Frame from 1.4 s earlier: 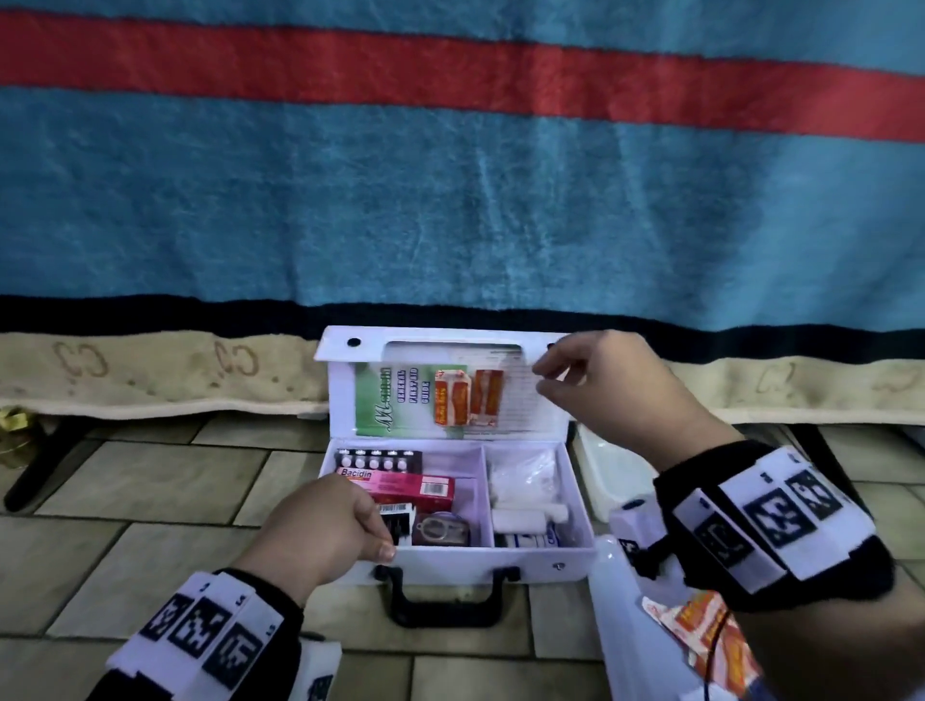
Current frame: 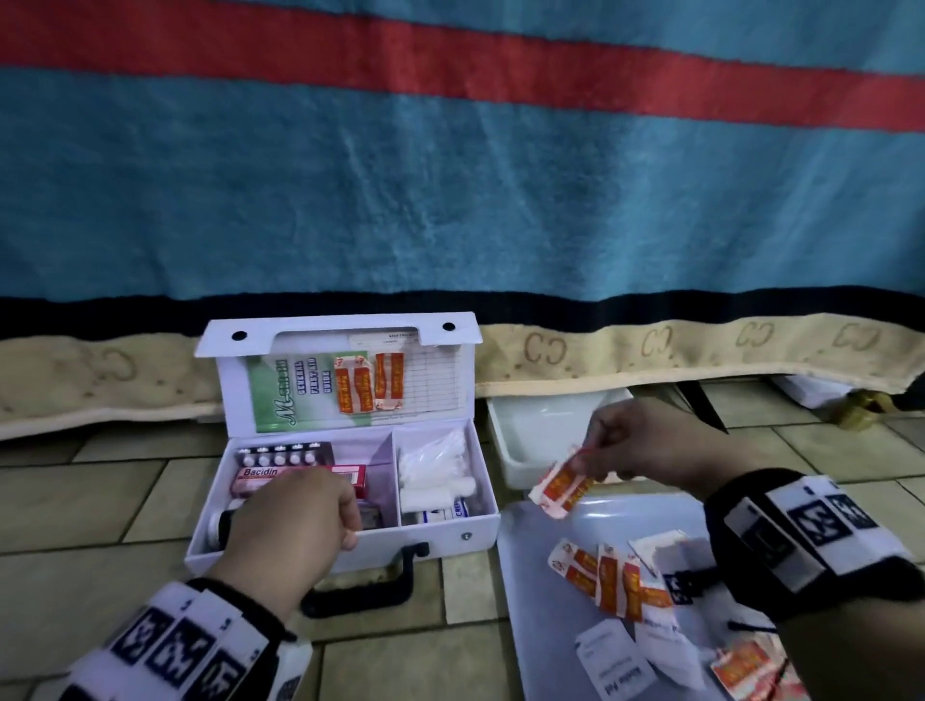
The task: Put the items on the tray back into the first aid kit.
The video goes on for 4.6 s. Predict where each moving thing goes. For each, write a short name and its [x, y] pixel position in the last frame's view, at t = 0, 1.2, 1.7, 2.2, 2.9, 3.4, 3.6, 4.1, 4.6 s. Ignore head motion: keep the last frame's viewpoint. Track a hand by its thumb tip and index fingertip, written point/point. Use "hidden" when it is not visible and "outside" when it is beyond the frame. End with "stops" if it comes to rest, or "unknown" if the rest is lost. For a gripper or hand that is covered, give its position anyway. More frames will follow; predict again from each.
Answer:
orange adhesive bandage strip: [561, 489] [394, 376] stops
orange adhesive bandage strip: [575, 567] [575, 567] [575, 567] [575, 567] [567, 571] [517, 464] [451, 486] [423, 320] [433, 364]
left hand: [347, 533]/[354, 537] [334, 526]/[356, 526] [332, 519]/[353, 525] [350, 537]/[349, 540] [355, 538]/[355, 540] [356, 533]/[358, 537] [356, 535]/[357, 537] [349, 528]/[351, 534] [350, 531]/[356, 530]
right hand: [574, 472]/[590, 467] [417, 346]/[393, 351] [406, 353]/[369, 351] [552, 415]/[517, 417] [564, 555]/[539, 541] [509, 460]/[513, 445] [453, 466]/[452, 466] [436, 308]/[430, 305] [438, 338]/[436, 342]

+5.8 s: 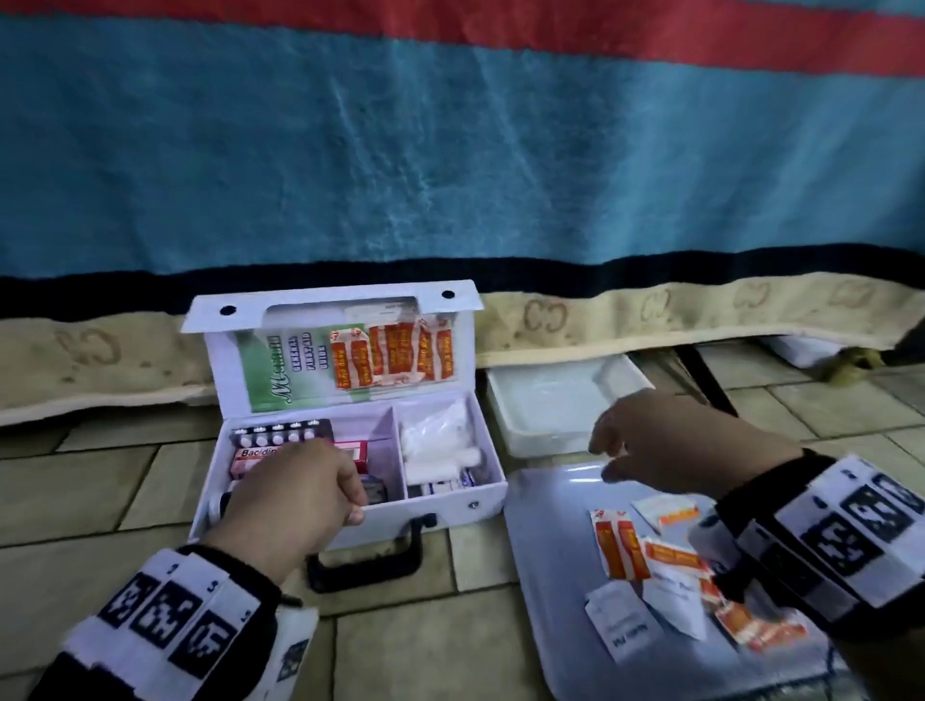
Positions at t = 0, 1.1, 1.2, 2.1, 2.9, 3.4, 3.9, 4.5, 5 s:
orange adhesive bandage strip: [619, 545] [456, 431] [423, 377] [388, 339] [381, 354] [399, 350] stops
orange adhesive bandage strip: [740, 622] [740, 622] [740, 622] [740, 622] [740, 622] [740, 622] [740, 622] [737, 580] [587, 410]
left hand: [359, 512]/[365, 512] [368, 514]/[372, 516] [370, 512]/[370, 512] [353, 501]/[367, 503] [349, 500]/[367, 500] [358, 506]/[361, 508] [362, 520]/[360, 523] [349, 538]/[359, 532] [344, 517]/[357, 477]
right hand: [595, 473]/[583, 448] [448, 408]/[465, 414] [420, 357]/[431, 366] [371, 309]/[369, 303] [368, 312]/[347, 323] [382, 312]/[373, 312] [750, 587]/[725, 544] [754, 547]/[765, 567] [632, 419]/[624, 420]

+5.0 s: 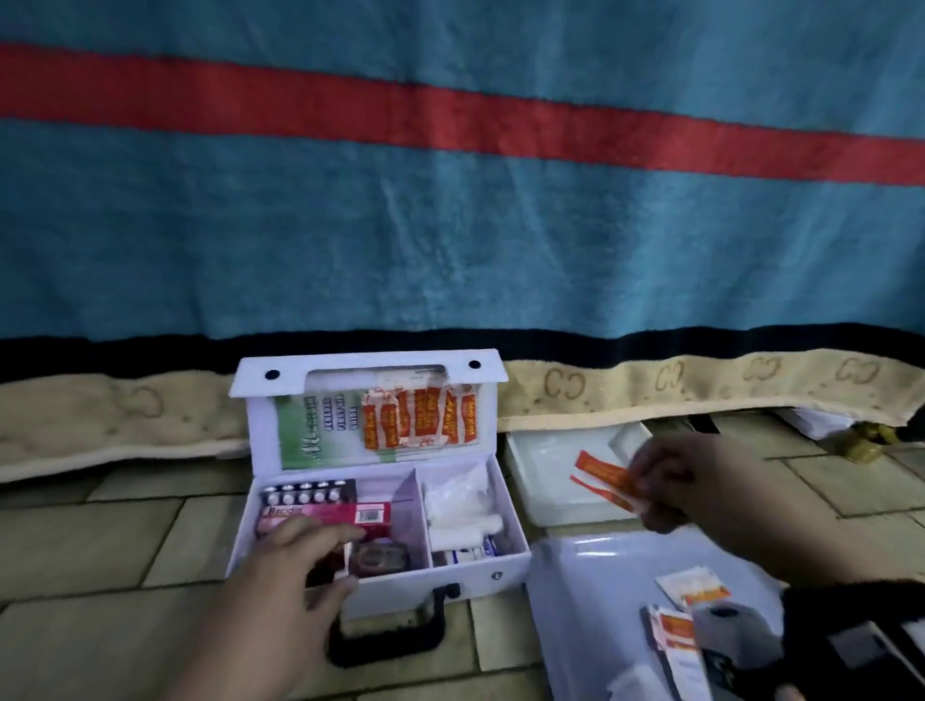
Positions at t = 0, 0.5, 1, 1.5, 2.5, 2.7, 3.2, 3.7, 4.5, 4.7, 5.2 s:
orange adhesive bandage strip: [607, 481] [321, 375] [286, 402] [290, 418] [296, 426] stops
orange adhesive bandage strip: hidden hidden hidden hidden hidden hidden [775, 687] [779, 688] [341, 374] [330, 369] [316, 386]
left hand: [366, 583]/[382, 542] [214, 435]/[273, 349] [244, 408]/[248, 320] [239, 413]/[245, 318] [280, 419]/[282, 368] [344, 461]/[335, 415] [423, 566]/[441, 574] [430, 556]/[445, 576] [279, 416]/[285, 337] [277, 418]/[287, 338] [269, 401]/[276, 320]
right hand: [649, 490]/[642, 491] [333, 364]/[327, 368] [290, 379]/[275, 389] [281, 394]/[274, 392] [450, 390]/[456, 376] [649, 486]/[651, 474] [779, 649]/[751, 634] [779, 654]/[780, 647] [365, 361]/[360, 359] [354, 352]/[339, 356] [338, 378]/[313, 365]

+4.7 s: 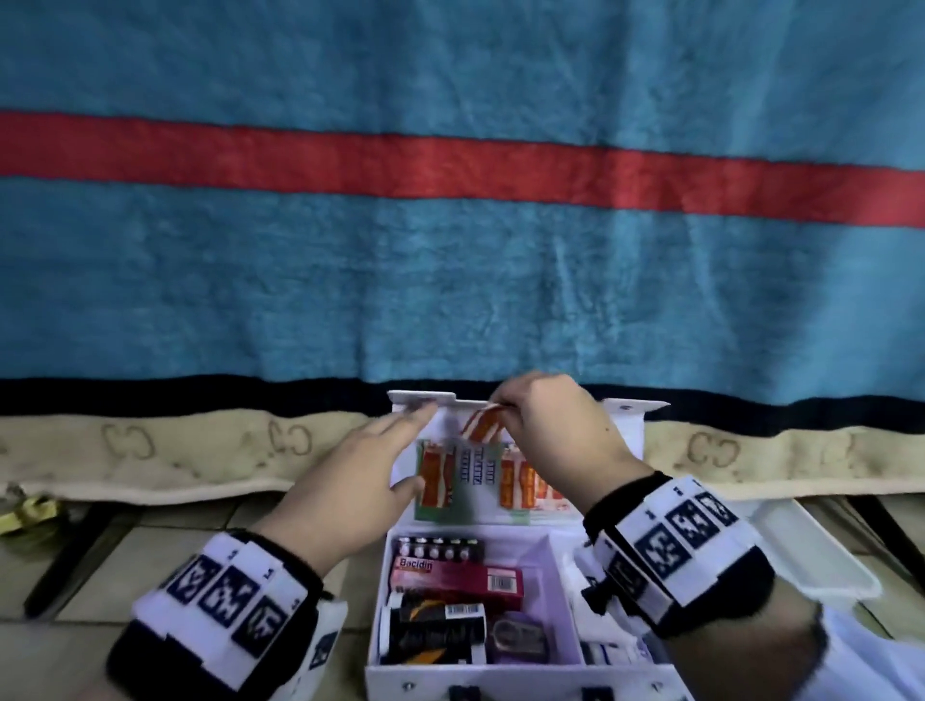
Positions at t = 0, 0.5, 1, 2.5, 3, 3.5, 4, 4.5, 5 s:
orange adhesive bandage strip: [484, 423] [467, 439] [473, 458] [474, 479] [490, 480] stops
left hand: [429, 469]/[442, 389] [419, 450]/[432, 370] [417, 447]/[431, 368] [416, 445]/[431, 369] [429, 463]/[436, 375] [575, 549]/[571, 494] [660, 661]/[669, 673] [656, 650]/[670, 669] [643, 643]/[673, 666]
right hand: [506, 407]/[487, 409] [489, 432]/[460, 416] [486, 440]/[462, 433] [479, 441]/[460, 440] [526, 422]/[515, 423] [900, 609]/[919, 611] outside outside outside

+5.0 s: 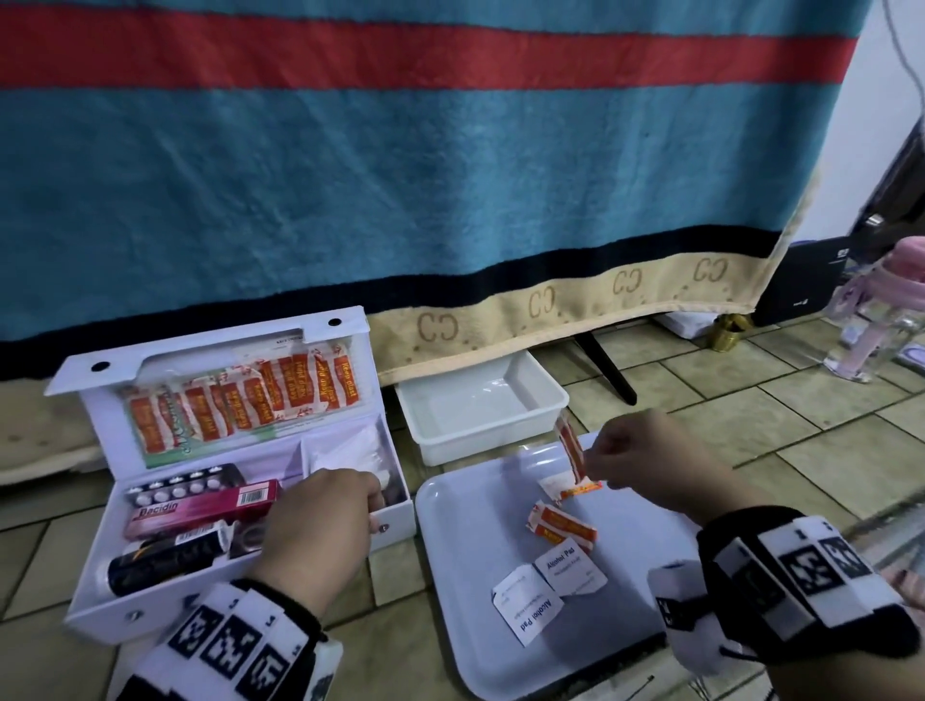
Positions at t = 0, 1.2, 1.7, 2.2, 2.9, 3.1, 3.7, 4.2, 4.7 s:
orange adhesive bandage strip: [572, 448] [267, 315] [268, 353] [266, 385] stops
orange adhesive bandage strip: [561, 526] [561, 526] [561, 526] [561, 526] [561, 526] [561, 526] [542, 521] [394, 431] [290, 319]
left hand: [358, 501]/[381, 510] [212, 410]/[215, 349] [201, 414]/[227, 367] [203, 417]/[224, 376] [274, 469]/[280, 468] [286, 526]/[301, 530] [287, 528]/[299, 529] [291, 531]/[302, 529] [272, 529]/[292, 519]
right hand: [585, 470]/[597, 477] [284, 305]/[274, 301] [263, 338]/[247, 344] [277, 356]/[251, 371] [486, 381]/[477, 377] [549, 499]/[547, 491] [532, 512]/[527, 491] [386, 417]/[400, 422] [306, 308]/[293, 310]

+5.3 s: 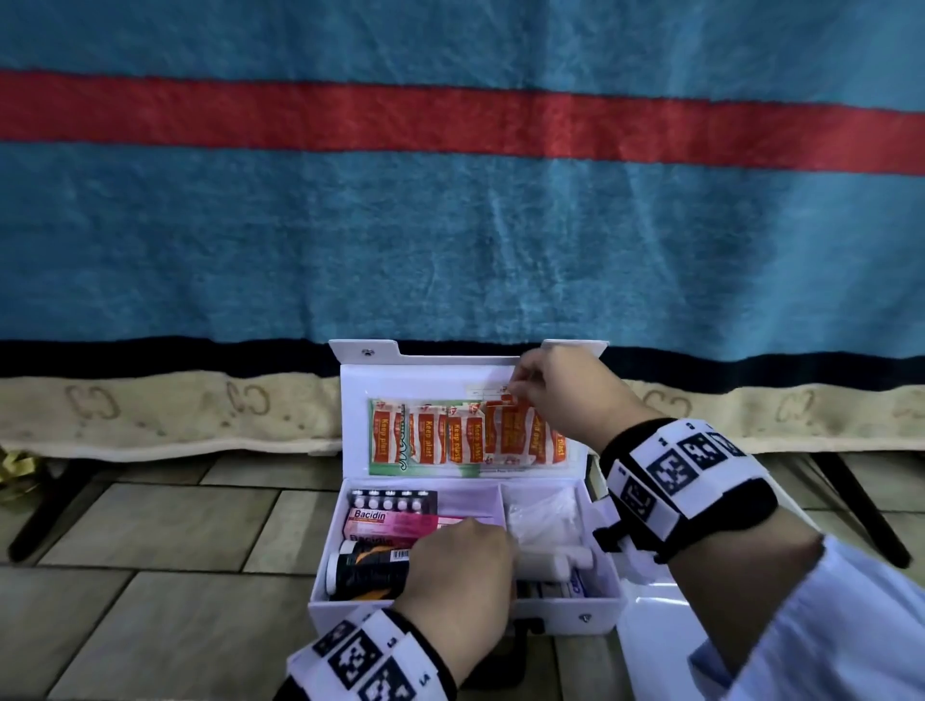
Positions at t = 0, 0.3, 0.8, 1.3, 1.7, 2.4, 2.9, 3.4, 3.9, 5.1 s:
white and orange bandage strip: [842, 672] [842, 672] [842, 672] [842, 672] outside outside [896, 676] [725, 547] [512, 465] [470, 387]
left hand: [480, 579]/[496, 571] [476, 574]/[496, 571] [475, 582]/[484, 545] [496, 588]/[506, 594] [500, 587]/[513, 591] [504, 580]/[516, 592] [506, 585]/[516, 595] [500, 586]/[515, 594] [489, 588]/[495, 574] [479, 575]/[494, 570]
right hand: [512, 383]/[513, 395] [533, 385]/[515, 403] [610, 407]/[584, 416] [823, 675]/[766, 605] [800, 660]/[800, 635] [800, 669]/[778, 650] [779, 626]/[822, 651] [627, 516]/[643, 509] [496, 473]/[491, 462] [462, 378]/[457, 381]

